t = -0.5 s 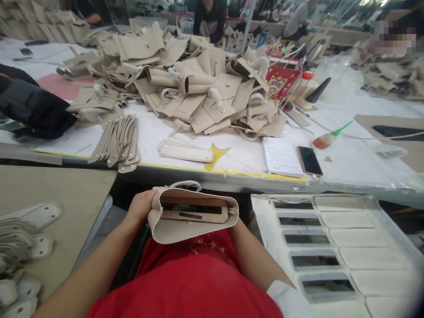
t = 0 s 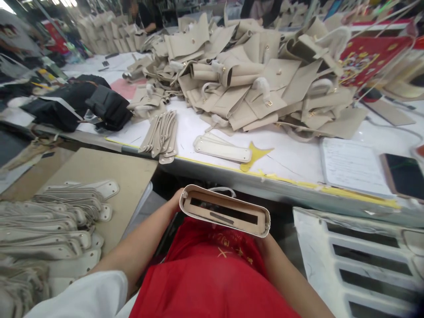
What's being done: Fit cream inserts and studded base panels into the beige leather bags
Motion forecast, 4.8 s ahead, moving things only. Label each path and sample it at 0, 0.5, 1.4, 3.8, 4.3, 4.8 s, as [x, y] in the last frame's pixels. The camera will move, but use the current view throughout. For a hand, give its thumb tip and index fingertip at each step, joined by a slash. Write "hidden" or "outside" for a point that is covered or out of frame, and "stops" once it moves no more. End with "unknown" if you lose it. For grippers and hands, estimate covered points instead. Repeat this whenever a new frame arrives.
cream bag insert: outside outside outside hidden outside [232, 171]
left hand: [198, 188]/[198, 195] [188, 182]/[195, 191] [186, 197]/[193, 196] outside/[308, 314] outside/[371, 294] [222, 207]/[221, 203]

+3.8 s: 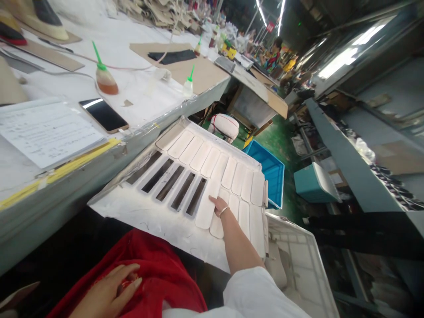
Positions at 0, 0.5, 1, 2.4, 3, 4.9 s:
beige leather bag: [15, 302] [15, 302] [15, 302] outside outside outside
left hand: [136, 280]/[141, 269] outside/[84, 257] unknown

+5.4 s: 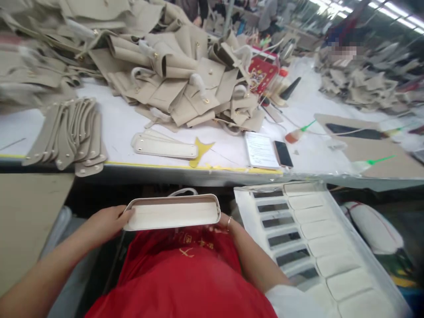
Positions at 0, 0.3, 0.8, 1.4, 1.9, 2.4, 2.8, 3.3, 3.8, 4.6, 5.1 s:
beige leather bag: [172, 212] [174, 212] [181, 209] [180, 209] [179, 210] [181, 209] [181, 210] [174, 211] [175, 212] [174, 212] [176, 209]
cream bag insert: [172, 216] [173, 215] [181, 213] [179, 212] [179, 214] [180, 212] [180, 213] [174, 214] [175, 214] [173, 214] [178, 212]
left hand: [137, 208]/[132, 217] [135, 210]/[129, 218] [138, 204]/[131, 218] [132, 206]/[129, 218] [134, 206]/[127, 221] [135, 210]/[125, 221] [131, 208]/[127, 219] [147, 213]/[136, 219] [201, 233]/[211, 217] [200, 237]/[210, 216] [180, 206]/[187, 187]

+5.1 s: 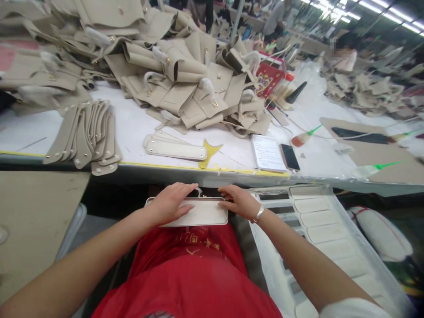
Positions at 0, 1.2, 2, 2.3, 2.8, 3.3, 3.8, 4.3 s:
beige leather bag: [189, 210] [205, 212] [182, 205] [177, 206] [193, 215] [203, 221] [200, 220] [195, 218]
cream bag insert: [191, 213] [206, 215] [182, 207] [177, 207] [193, 218] [202, 224] [199, 222] [194, 220]
left hand: [193, 207]/[200, 189] [202, 207]/[207, 205] [157, 206]/[170, 204] [148, 208]/[161, 205] [197, 225]/[200, 215] [210, 228]/[209, 229] [212, 224]/[207, 227] [211, 221]/[206, 225]
right hand: [221, 205]/[219, 195] [213, 204]/[217, 203] [176, 204]/[182, 198] [159, 206]/[166, 198] [219, 212]/[220, 208] [225, 230]/[222, 230] [224, 225]/[232, 220] [215, 223]/[210, 231]

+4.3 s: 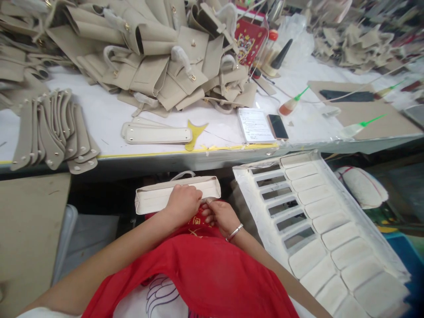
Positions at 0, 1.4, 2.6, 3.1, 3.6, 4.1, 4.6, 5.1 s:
beige leather bag: [178, 194] [151, 187] [167, 188] [224, 175] [224, 175] [220, 186] [201, 189] [201, 187]
cream bag insert: [178, 197] [152, 188] [171, 189] [224, 177] [224, 177] [219, 184] [200, 187] [201, 185]
yellow plastic forked tool: [195, 134] [195, 134] [195, 134] [191, 138] [216, 127] [229, 190] [221, 184] [223, 186]
left hand: [202, 198]/[197, 202] [147, 204]/[144, 207] [178, 206]/[183, 186] [195, 160]/[190, 153] [219, 162]/[216, 155] [226, 165]/[230, 180] [216, 160]/[217, 179] [216, 172]/[211, 183]
right hand: [207, 199]/[203, 207] [173, 200]/[168, 208] [210, 177]/[204, 185] [193, 131]/[208, 122] [218, 138]/[219, 134] [232, 186]/[237, 193] [220, 170]/[225, 176] [217, 174]/[221, 178]

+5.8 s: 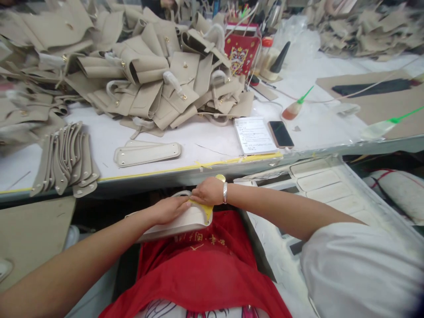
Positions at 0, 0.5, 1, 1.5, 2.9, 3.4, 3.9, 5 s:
beige leather bag: [171, 223] [166, 223] [167, 224] [158, 220] [159, 220] [147, 231] [149, 226] [163, 223]
cream bag insert: [172, 221] [166, 223] [167, 223] [158, 220] [158, 219] [146, 226] [148, 222] [162, 220]
yellow plastic forked tool: [208, 201] [237, 217] [223, 227] [203, 232] hidden [125, 215] [114, 207] [139, 201]
left hand: [192, 204]/[195, 201] [206, 230]/[204, 197] [204, 223]/[205, 192] [191, 232]/[199, 196] [202, 226]/[200, 199] [95, 222]/[112, 206] [94, 221]/[129, 207] [122, 214]/[131, 205]
right hand: [190, 199]/[198, 197] [230, 212]/[237, 212] [214, 226]/[215, 223] [199, 224]/[203, 231] unknown

